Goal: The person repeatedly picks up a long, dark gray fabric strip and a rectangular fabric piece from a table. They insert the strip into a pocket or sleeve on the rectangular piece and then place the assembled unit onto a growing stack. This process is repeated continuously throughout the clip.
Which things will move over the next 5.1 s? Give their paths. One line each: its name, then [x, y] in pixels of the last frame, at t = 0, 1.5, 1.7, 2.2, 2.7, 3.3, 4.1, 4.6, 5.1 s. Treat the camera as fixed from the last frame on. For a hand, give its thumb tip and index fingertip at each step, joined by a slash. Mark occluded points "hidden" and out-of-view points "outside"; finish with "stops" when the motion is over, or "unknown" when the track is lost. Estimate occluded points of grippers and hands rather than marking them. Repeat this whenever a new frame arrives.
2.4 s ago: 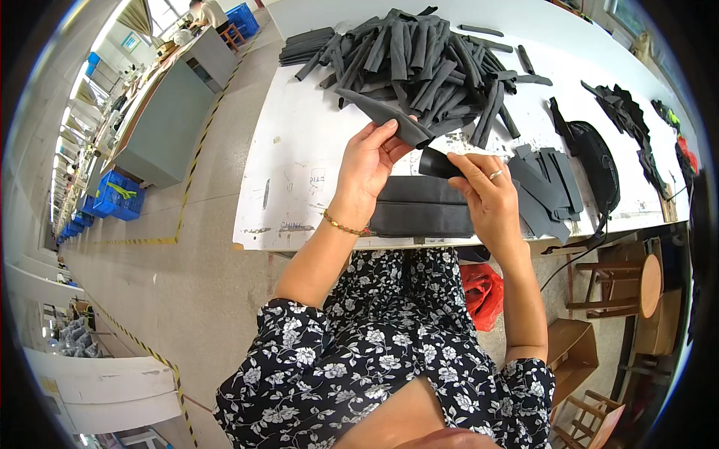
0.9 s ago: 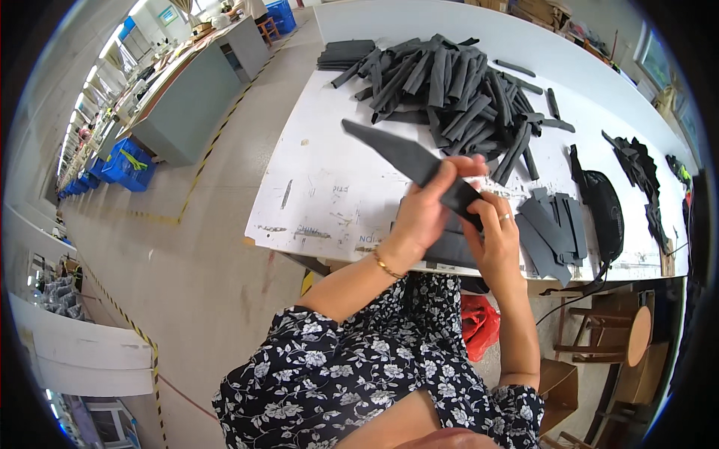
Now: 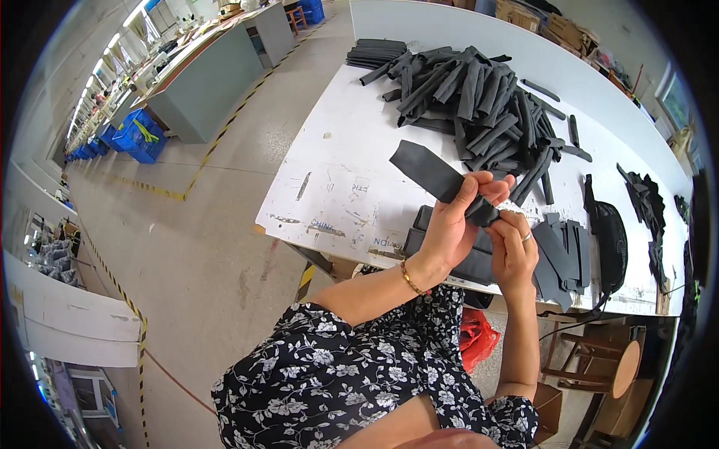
dark gray fabric sleeve: [444, 183] [476, 197] [472, 195] [462, 242] [455, 259] [460, 262] stops
dark gray fabric sleeve: hidden hidden hidden hidden [487, 181] [473, 167] [453, 146] [441, 157] [452, 169]
flat dark rectangular insert: hidden hidden hidden hidden hidden [551, 256] [504, 231] [499, 221] [511, 220]
left hand: [466, 178]/[487, 178] [410, 166]/[413, 162] [416, 168]/[420, 165] [416, 217]/[416, 217] [421, 244]/[411, 228] [527, 180]/[518, 181] [464, 152]/[464, 155] [454, 157]/[459, 159] [466, 173]/[471, 172]
right hand: [491, 227]/[497, 226] [519, 224]/[522, 226] [510, 212]/[507, 211] [500, 251]/[504, 250] [489, 259]/[503, 250] [532, 278]/[537, 272] [491, 248]/[510, 241] [495, 232]/[503, 211] [505, 226]/[511, 211]

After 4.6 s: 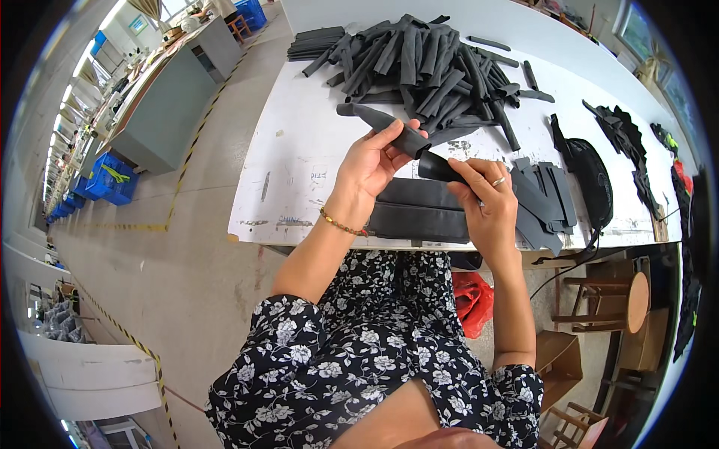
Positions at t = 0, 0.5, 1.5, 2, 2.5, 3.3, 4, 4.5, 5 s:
dark gray fabric sleeve: [384, 125] [397, 134] [373, 134] [369, 149] [371, 165] [369, 171] [391, 172] [427, 170] [425, 194]
flat dark rectangular insert: [455, 173] [467, 169] [437, 186] [436, 185] hidden hidden hidden hidden hidden
left hand: [396, 121]/[403, 122] [411, 134]/[418, 133] [425, 143]/[441, 137] [412, 147]/[434, 147] [382, 150]/[402, 139] [395, 161]/[416, 157] [382, 162]/[413, 146] [376, 145]/[377, 142] [400, 180]/[393, 175]
right hand: [454, 186]/[456, 163] [464, 178]/[465, 160] [435, 200]/[449, 177] [437, 201]/[441, 188] [446, 193]/[449, 187] [434, 198]/[434, 187] [453, 181]/[455, 179] [491, 165]/[487, 172] [471, 185]/[479, 189]

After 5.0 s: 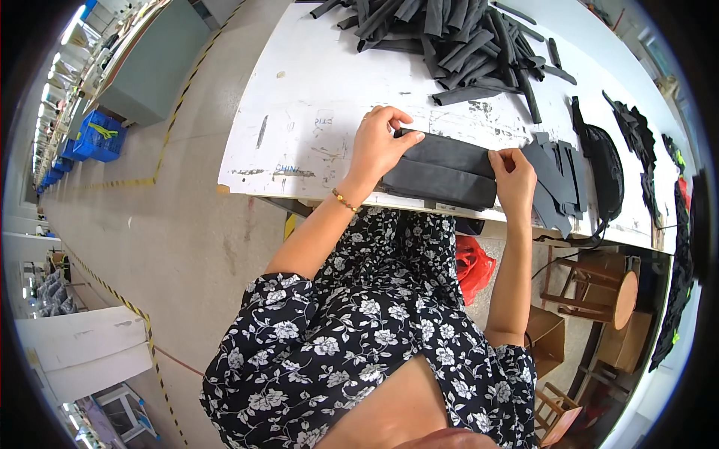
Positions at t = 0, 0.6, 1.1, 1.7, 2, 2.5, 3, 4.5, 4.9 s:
dark gray fabric sleeve: hidden hidden [447, 55] [412, 61] [416, 65] [423, 75] [393, 88] [406, 108] [422, 105]
flat dark rectangular insert: [549, 175] [545, 172] [558, 151] [488, 144] [487, 140] [505, 140] [463, 152] hidden hidden
left hand: [417, 134]/[409, 127] [467, 99]/[458, 89] [436, 53]/[441, 57] [414, 59]/[425, 64] [422, 66]/[429, 71] [438, 85]/[437, 77] [453, 105]/[480, 114] [435, 103]/[461, 93] [439, 106]/[470, 79]
right hand: [492, 151]/[498, 156] [522, 197]/[526, 191] [560, 156]/[570, 142] [477, 160]/[491, 135] [478, 151]/[483, 127] [477, 138]/[492, 114] [451, 157]/[461, 135] [470, 155]/[481, 149] [492, 140]/[481, 134]

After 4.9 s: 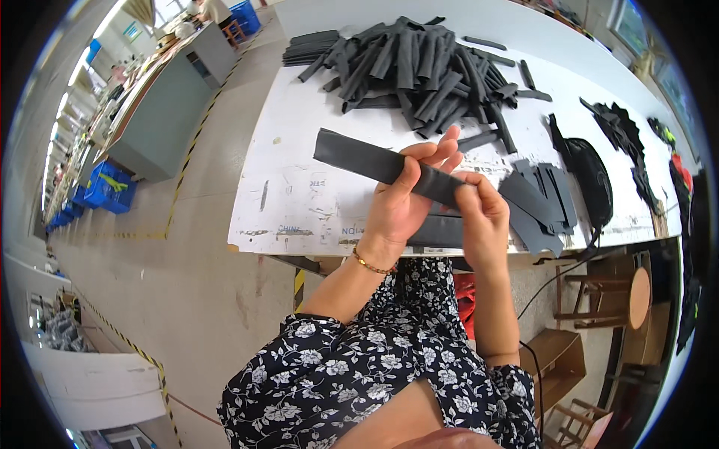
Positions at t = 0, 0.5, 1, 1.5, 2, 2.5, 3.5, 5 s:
dark gray fabric sleeve: [392, 167] [430, 189] [435, 202] stops
dark gray fabric sleeve: [477, 140] [477, 140] [477, 140] [481, 137] [417, 114] [400, 120] [403, 135] [384, 142]
flat dark rectangular insert: [530, 200] [526, 198] [523, 197] [520, 197] [521, 164] [485, 180] [481, 181] [451, 204]
left hand: [403, 167]/[428, 138] [373, 156]/[378, 149] [429, 144]/[423, 138] [475, 146]/[472, 135] [413, 103]/[430, 114] [404, 119]/[408, 113] [408, 132]/[410, 123] [403, 133]/[402, 128]
right hand: [459, 187]/[451, 182] [482, 191]/[481, 188] [501, 202]/[510, 194] [519, 217]/[522, 209] [509, 183]/[521, 177] [475, 196]/[484, 167] [482, 199]/[486, 172] [502, 172]/[497, 162]

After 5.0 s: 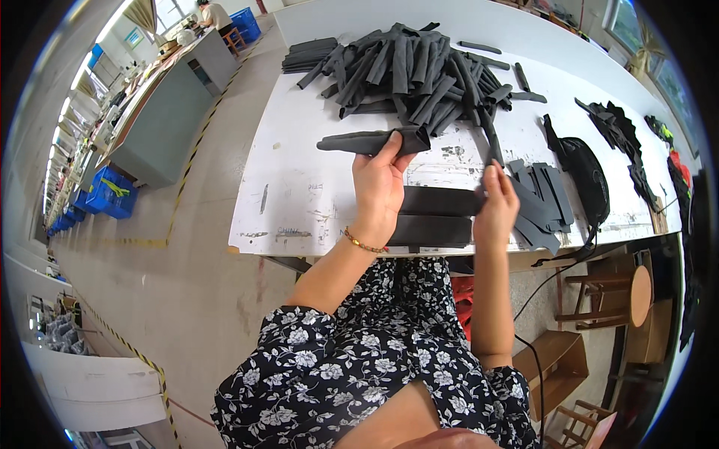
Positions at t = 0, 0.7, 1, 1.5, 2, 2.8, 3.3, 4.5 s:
dark gray fabric sleeve: [374, 141] [396, 142] [397, 144] [368, 133] [375, 150] [388, 167] [393, 166] [403, 170]
flat dark rectangular insert: [444, 201] [467, 171] [470, 166] [449, 188] [440, 190] hidden hidden hidden
left hand: [394, 133]/[393, 129] [407, 135]/[408, 134] [416, 140]/[413, 137] [422, 142]/[427, 125] [421, 153]/[442, 151] [396, 146]/[420, 144] [369, 149]/[397, 137] [346, 159]/[350, 152]
right hand: [493, 168]/[488, 159] [481, 183]/[468, 161] [489, 180]/[475, 159] [440, 197]/[455, 166] [439, 201]/[443, 183] [459, 191]/[461, 189] [455, 194]/[458, 193] [479, 176]/[475, 177]

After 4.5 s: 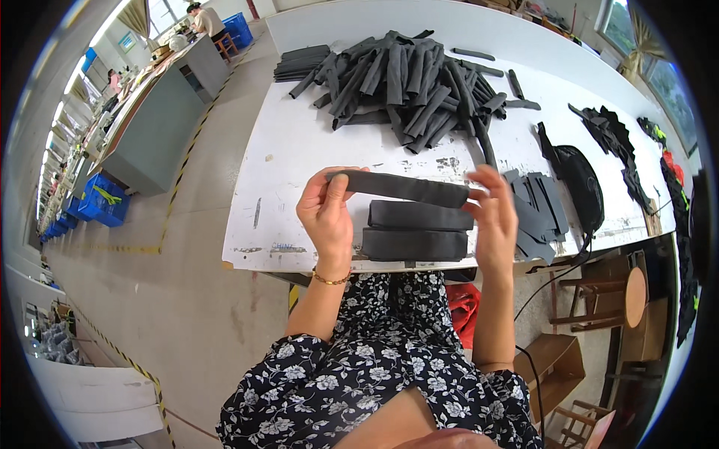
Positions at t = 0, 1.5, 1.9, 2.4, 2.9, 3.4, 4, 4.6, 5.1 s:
dark gray fabric sleeve: [400, 186] [424, 199] [419, 215] stops
dark gray fabric sleeve: [484, 140] [484, 140] [484, 140] [488, 153] [448, 108] [371, 122] [375, 138] [380, 139] [389, 141]
flat dark rectangular insert: hidden hidden hidden [514, 217] [511, 216] [474, 183] [437, 189] [452, 179] [452, 181]
left hand: [341, 176]/[346, 168] [378, 186]/[374, 184] [380, 177]/[375, 167] [494, 154]/[475, 152] [423, 101]/[428, 107] [366, 126]/[383, 124] [379, 138]/[386, 137] [395, 147]/[392, 139] [398, 148]/[395, 139]
right hand: [476, 192]/[472, 193] [475, 192]/[478, 191] [484, 200]/[493, 196] [504, 239]/[506, 232] [502, 234]/[502, 229] [467, 200]/[481, 189] [438, 203]/[436, 178] [451, 188]/[451, 167] [459, 194]/[451, 171]

